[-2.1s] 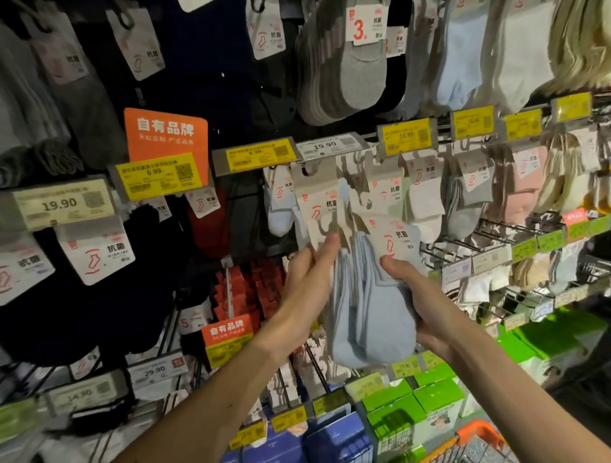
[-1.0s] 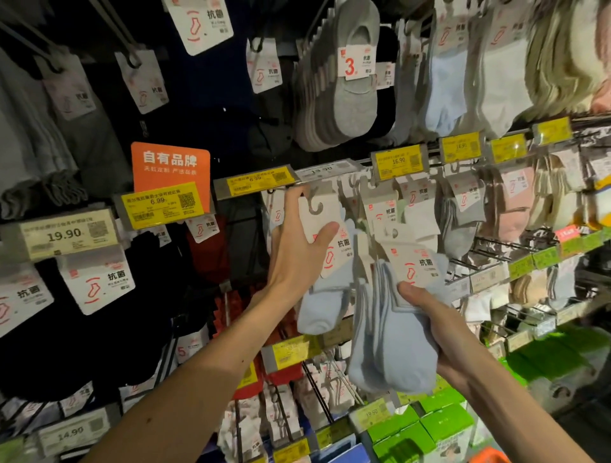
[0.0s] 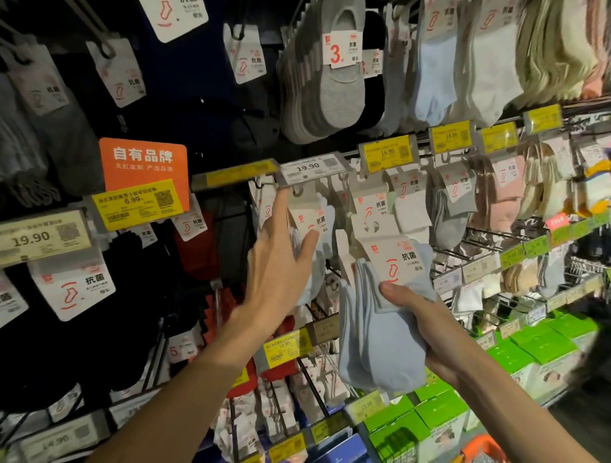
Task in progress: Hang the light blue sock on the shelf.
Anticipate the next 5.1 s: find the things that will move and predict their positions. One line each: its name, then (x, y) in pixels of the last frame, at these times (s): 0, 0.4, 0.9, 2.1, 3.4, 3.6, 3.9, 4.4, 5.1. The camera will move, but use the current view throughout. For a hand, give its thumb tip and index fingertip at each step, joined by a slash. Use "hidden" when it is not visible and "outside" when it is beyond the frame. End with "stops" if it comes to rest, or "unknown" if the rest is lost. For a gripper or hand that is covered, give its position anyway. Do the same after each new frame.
bunch of light blue socks: (393, 320) (340, 310) (344, 302) (328, 255) hidden hidden hidden hidden hidden
light blue socks with card label: (351, 320) (306, 310) (289, 313) (242, 275) (327, 256) (323, 242) (325, 240) (322, 254) (307, 241)
white 19.90 price tag holder: (311, 168) (311, 171) (311, 171) (304, 143) (305, 146) (305, 144) (304, 144) (306, 150) (312, 164)
yellow 6.99 price tag holder: (239, 174) (241, 181) (241, 181) (227, 156) (229, 157) (229, 156) (228, 157) (230, 164) (239, 175)
left hand: (316, 231)/(286, 182) (305, 253)/(321, 253) (275, 250)/(280, 274) (304, 219)/(289, 131) (306, 178)/(292, 136) (304, 175)/(293, 134) (302, 168)/(299, 153) (298, 181)/(300, 164) (307, 206)/(295, 177)
right hand: (374, 294)/(368, 275) (327, 283)/(319, 268) (338, 280)/(330, 274) (315, 201)/(308, 214) (316, 177)/(316, 202) (316, 176)/(310, 186) (314, 165)/(304, 172) (311, 177)/(303, 180) (310, 193)/(315, 183)

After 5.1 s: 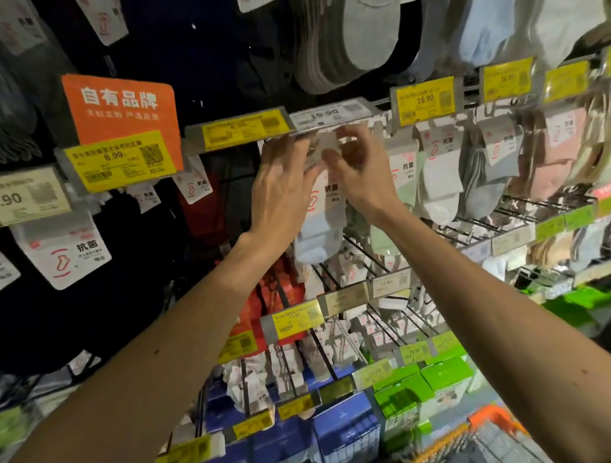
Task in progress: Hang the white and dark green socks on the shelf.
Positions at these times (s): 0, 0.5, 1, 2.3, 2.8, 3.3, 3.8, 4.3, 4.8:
yellow 6.99 price tag holder: (243, 129) hidden hidden hidden hidden hidden (230, 135) stops
left hand: (323, 167)/(310, 130) (385, 359)/(343, 373) outside outside outside outside outside unknown
right hand: (327, 151)/(334, 140) (416, 399)/(431, 419) outside outside outside outside outside unknown

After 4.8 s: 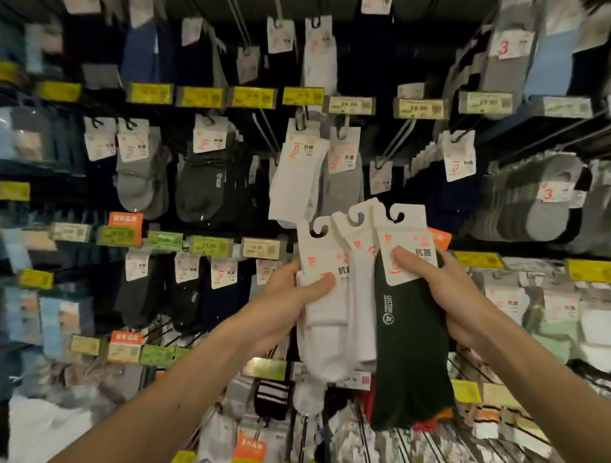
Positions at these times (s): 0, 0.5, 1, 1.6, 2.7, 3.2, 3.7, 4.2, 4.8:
white socks with card label: (325, 305) (336, 248) (308, 203) (297, 173) (297, 180) (304, 153) stops
white ribbed socks with card label: (362, 286) (384, 228) (347, 201) (331, 187) (323, 198) (300, 210) (273, 216) (274, 180) (289, 174)
dark green socks with card label: (409, 325) (424, 252) (382, 224) (361, 210) (354, 218) (347, 220) (347, 221) (342, 213) (353, 216)
yellow 16.90 price tag holder: (303, 96) (303, 96) (303, 96) (303, 89) (303, 100) (303, 100) (303, 100) (303, 92) (304, 77)
left hand: (334, 278)/(335, 266) (324, 210)/(329, 204) (308, 153)/(306, 142) (305, 125)/(295, 87) (299, 144)/(297, 124) (299, 161)/(300, 157) (295, 153)/(293, 147) (295, 124)/(292, 95) (305, 120)/(295, 82)
right hand: (394, 253)/(388, 244) (408, 193)/(407, 177) (371, 172)/(373, 154) (351, 164)/(357, 147) (347, 169)/(348, 163) (343, 170)/(347, 163) (346, 160)/(341, 161) (342, 153)/(336, 157) (352, 161)/(346, 164)

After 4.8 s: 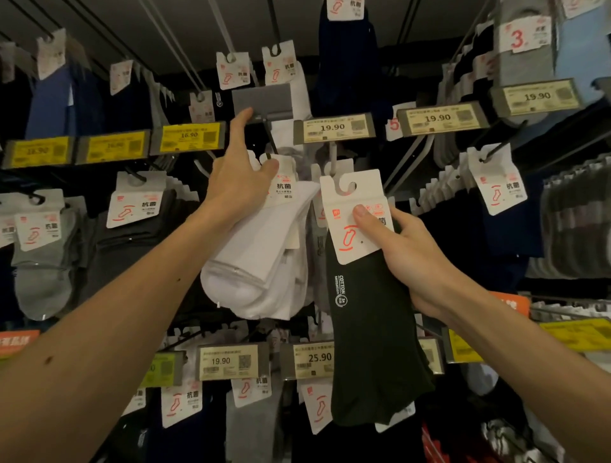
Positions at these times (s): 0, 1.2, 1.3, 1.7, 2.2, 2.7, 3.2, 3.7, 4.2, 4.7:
white ribbed socks with card label: (260, 237) (274, 220) (274, 220) (274, 220) hidden hidden hidden hidden hidden hidden
dark green socks with card label: (372, 301) (301, 343) (245, 364) outside outside (46, 273) (63, 254) (69, 265) (99, 270) (65, 278)
yellow 16.90 price tag holder: (263, 101) (277, 124) (277, 124) (277, 124) (277, 124) (277, 124) (277, 124) (277, 124) hidden hidden
yellow 16.90 price tag holder: (115, 147) (115, 147) (115, 147) (115, 147) (115, 147) (101, 137) (90, 114) (77, 130) (75, 151) hidden
left hand: (270, 158)/(248, 107) (224, 218)/(247, 230) (210, 238)/(211, 234) outside outside (27, 202)/(17, 158) (40, 179)/(17, 129) (53, 201)/(9, 142) (93, 245)/(88, 209) (55, 253)/(64, 243)
right hand: (354, 208)/(344, 213) (285, 241)/(284, 236) (236, 247)/(234, 243) (3, 334)/(27, 319) outside/(9, 261) (35, 210)/(52, 182) (50, 189)/(67, 160) (64, 214)/(84, 184) (96, 253)/(105, 211) (60, 265)/(74, 228)

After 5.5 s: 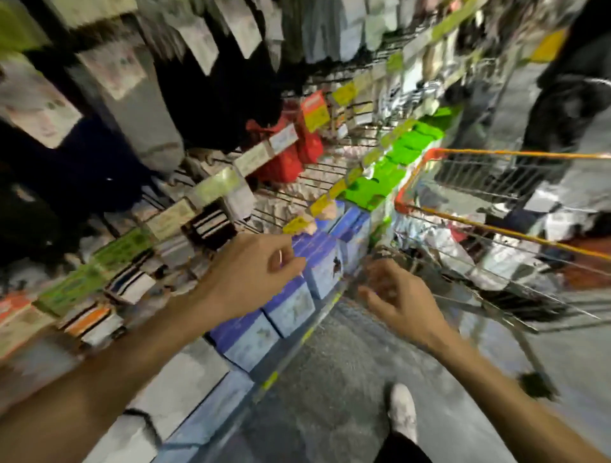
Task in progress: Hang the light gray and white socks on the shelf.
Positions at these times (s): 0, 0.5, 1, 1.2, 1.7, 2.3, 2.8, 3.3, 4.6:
light gray socks with card label: hidden hidden (455, 255) (455, 255) (453, 251) (469, 226) (489, 193) (506, 175) (404, 138)
light gray ribbed socks with card label: hidden hidden hidden hidden hidden hidden (500, 199) (532, 167) (419, 122)
folded white socks with card label: hidden (499, 264) (499, 264) (499, 264) (498, 262) (504, 236) (512, 189) (519, 200) (417, 84)
left hand: (302, 261)/(279, 273) (477, 232)/(469, 235) (462, 213)/(460, 215) (454, 224)/(444, 218) (447, 244)/(431, 237) (468, 223)/(464, 219) (507, 184)/(478, 197) (497, 141)/(494, 159) (371, 84)/(351, 95)
right hand: (355, 292)/(363, 278) (520, 251)/(527, 249) (528, 220)/(533, 226) (515, 229)/(523, 234) (503, 246)/(518, 255) (507, 223)/(516, 229) (505, 177)/(507, 182) (514, 163)/(508, 169) (400, 111)/(384, 99)

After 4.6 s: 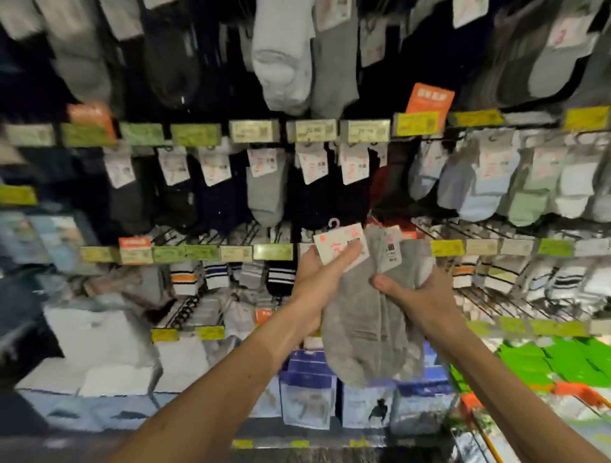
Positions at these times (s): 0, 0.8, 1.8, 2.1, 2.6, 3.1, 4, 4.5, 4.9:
light gray socks with card label: (351, 305) (254, 226) (241, 193) (246, 183) (243, 186) (244, 181) (239, 160) stops
light gray ribbed socks with card label: (396, 305) (310, 222) (305, 207) (308, 206) (308, 210) (303, 206) (284, 211) (257, 216) (240, 215)
folded white socks with card label: (425, 272) (336, 192) (331, 182) (334, 183) (333, 186) (327, 182) (310, 212) (289, 214) (295, 204)
cream 19.90 price tag holder: (252, 131) (252, 131) (249, 126) (248, 110) (249, 110) (250, 109) (250, 130) stops
left hand: (360, 246)/(353, 245) (266, 213)/(253, 206) (251, 150)/(246, 132) (255, 147)/(242, 122) (260, 154)/(237, 114) (259, 150)/(240, 116) (258, 169)/(255, 171) (241, 172)/(242, 182) (246, 169)/(243, 154)
right hand: (374, 283)/(379, 265) (297, 197)/(310, 186) (296, 186)/(308, 179) (299, 187)/(311, 178) (300, 191)/(309, 182) (294, 189)/(306, 181) (279, 191)/(287, 179) (286, 179)/(282, 188) (301, 167)/(295, 174)

